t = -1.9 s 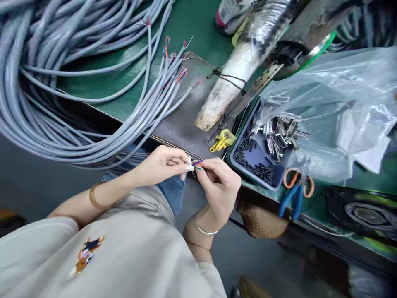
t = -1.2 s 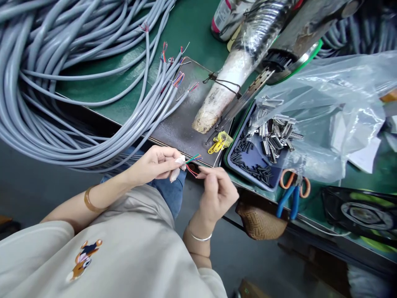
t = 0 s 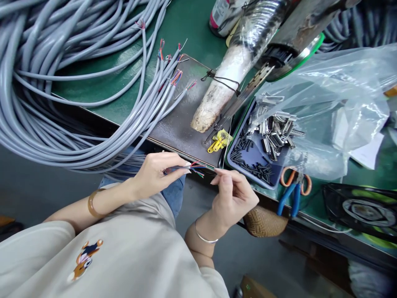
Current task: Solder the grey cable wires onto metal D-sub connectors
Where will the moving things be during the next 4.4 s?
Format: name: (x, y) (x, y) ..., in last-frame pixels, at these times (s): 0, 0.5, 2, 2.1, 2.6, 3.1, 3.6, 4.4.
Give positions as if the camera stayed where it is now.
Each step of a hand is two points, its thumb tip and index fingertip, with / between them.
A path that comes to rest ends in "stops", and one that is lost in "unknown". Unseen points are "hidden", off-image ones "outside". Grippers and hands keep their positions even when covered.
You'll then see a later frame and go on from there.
right hand: (222, 172)/(213, 171) (194, 173)/(192, 173) (197, 173)/(196, 174) (199, 172)/(199, 174) (194, 173)/(194, 173) (195, 176)/(193, 177) (199, 171)/(206, 159) (200, 171)/(199, 171)

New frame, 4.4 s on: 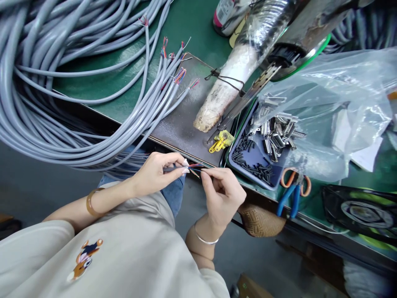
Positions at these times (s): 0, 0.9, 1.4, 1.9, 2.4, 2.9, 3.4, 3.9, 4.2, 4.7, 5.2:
grey cable with coloured wire ends: (181, 167) (181, 171) (182, 171) (186, 171) (189, 182) (190, 206) (174, 165) (185, 154) (191, 155) (188, 162) (180, 165)
metal D-sub connector: hidden hidden hidden hidden hidden hidden hidden (236, 185) (234, 165) (227, 159) (228, 161)
thin silver solder wire: hidden hidden hidden hidden hidden (257, 110) (244, 104) (250, 149) (239, 143) hidden hidden
left hand: (187, 171)/(188, 170) (189, 175)/(188, 175) (194, 175)/(190, 176) (199, 179)/(188, 175) (200, 187)/(188, 186) (198, 209)/(197, 216) (189, 168)/(179, 161) (197, 163)/(189, 157) (201, 161)/(197, 156) (195, 168)/(196, 163) (185, 167)/(178, 169)
right hand: (202, 171)/(200, 171) (196, 173)/(193, 172) (197, 173)/(194, 174) (226, 176)/(216, 177) (206, 181)/(203, 186) (273, 173)/(271, 173) (267, 141)/(263, 139) (241, 184)/(250, 197) (233, 173)/(237, 184) (224, 169)/(228, 168) (218, 171)/(221, 171)

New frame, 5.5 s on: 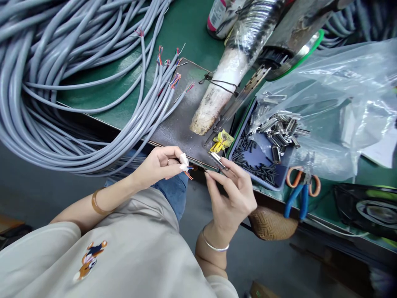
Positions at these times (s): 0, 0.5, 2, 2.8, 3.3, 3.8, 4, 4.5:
grey cable with coloured wire ends: (181, 166) (188, 156) (186, 151) (185, 153) (186, 152) (186, 151) (186, 153) (186, 159)
metal D-sub connector: (218, 161) (209, 157) (209, 148) (207, 150) (208, 148) (206, 149) (206, 150) (199, 153)
left hand: (191, 168)/(184, 166) (199, 161)/(191, 157) (201, 151)/(193, 151) (203, 156)/(196, 155) (200, 151)/(192, 153) (200, 151)/(192, 152) (200, 154)/(192, 155) (203, 162)/(195, 161)
right hand: (207, 174)/(206, 171) (210, 166)/(211, 168) (205, 156)/(208, 161) (207, 158)/(210, 163) (204, 156)/(207, 160) (201, 157)/(205, 163) (201, 159)/(205, 165) (242, 172)/(248, 167)

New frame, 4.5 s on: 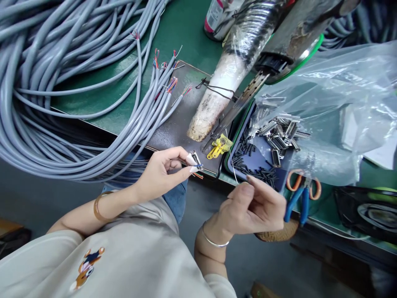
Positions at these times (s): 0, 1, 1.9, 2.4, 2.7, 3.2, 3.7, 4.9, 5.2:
grey cable with coloured wire ends: (183, 166) (186, 168) (183, 158) (183, 158) (182, 160) (182, 161) (183, 158) (179, 166) (179, 168)
metal D-sub connector: (196, 160) (198, 164) (204, 152) (202, 153) (201, 154) (201, 156) (204, 152) (197, 166) (193, 165)
thin silver solder wire: (233, 164) hidden (222, 144) (223, 145) (222, 146) (224, 146) (221, 144) (236, 157) (219, 157)
left hand: (200, 169)/(193, 168) (202, 176)/(190, 168) (196, 158)/(191, 159) (197, 158)/(190, 159) (203, 160)/(190, 160) (195, 161)/(189, 160) (194, 157)/(191, 158) (191, 166)/(191, 169) (191, 168)/(188, 169)
right hand: (240, 180)/(247, 175) (199, 176)/(201, 178) (205, 163)/(207, 167) (202, 165)/(205, 169) (206, 163)/(208, 169) (206, 165)/(208, 169) (203, 161)/(206, 166) (249, 199)/(240, 198) (198, 175)/(198, 169)

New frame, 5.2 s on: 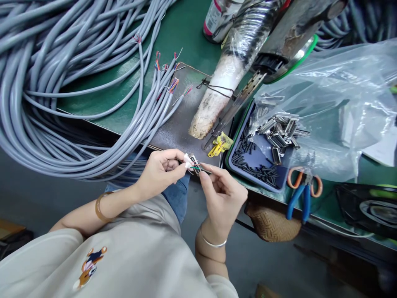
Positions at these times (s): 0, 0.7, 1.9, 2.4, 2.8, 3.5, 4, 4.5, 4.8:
grey cable with coloured wire ends: (181, 166) (159, 161) (184, 157) (185, 154) (185, 152) (185, 154) (185, 153) (183, 160) (182, 162)
metal D-sub connector: (195, 163) (175, 166) (200, 152) (207, 149) (208, 149) (207, 147) (203, 150) (199, 158) (198, 159)
thin silver solder wire: (221, 154) (235, 154) hidden hidden hidden hidden hidden (228, 155) (221, 148)
left hand: (194, 166)/(190, 166) (164, 162)/(152, 160) (196, 158)/(190, 158) (198, 151)/(195, 155) (199, 149)/(196, 152) (198, 151)/(196, 155) (197, 154)/(192, 153) (185, 170)/(191, 164) (193, 166)/(188, 163)
right hand: (200, 173)/(200, 166) (197, 175)/(207, 174) (203, 166)/(204, 167) (206, 161)/(207, 165) (206, 158)/(208, 162) (206, 156)/(207, 159) (203, 160)/(204, 165) (239, 180)/(248, 177) (211, 171)/(215, 171)

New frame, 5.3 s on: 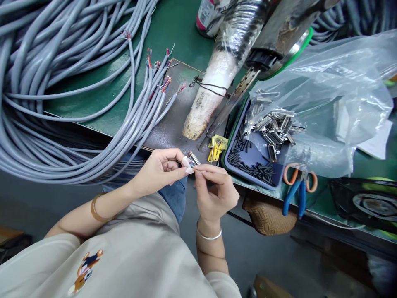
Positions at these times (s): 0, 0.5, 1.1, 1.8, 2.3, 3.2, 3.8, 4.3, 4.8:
grey cable with coloured wire ends: (180, 166) (177, 158) (179, 155) (178, 157) (180, 154) (174, 170) (177, 179) (171, 178) (173, 174)
metal D-sub connector: (193, 160) (196, 151) (199, 149) (199, 150) (201, 146) (199, 167) (197, 166) (191, 168) (194, 168)
thin silver solder wire: (213, 151) (212, 147) hidden hidden hidden (237, 151) (219, 148) (225, 143) (217, 148)
left hand: (201, 173)/(186, 170) (195, 159)/(186, 159) (192, 152)/(186, 156) (191, 155)/(189, 158) (191, 151)/(191, 157) (189, 173)/(183, 166) (181, 181)/(192, 181) (186, 180)/(182, 182) (186, 176)/(182, 176)
right hand: (197, 171)/(199, 176) (197, 166)/(199, 171) (198, 161)/(201, 167) (198, 161)/(200, 166) (198, 156)/(201, 159) (247, 212)/(233, 195) (194, 181)/(191, 185) (204, 179)/(207, 162) (210, 177)/(207, 167)

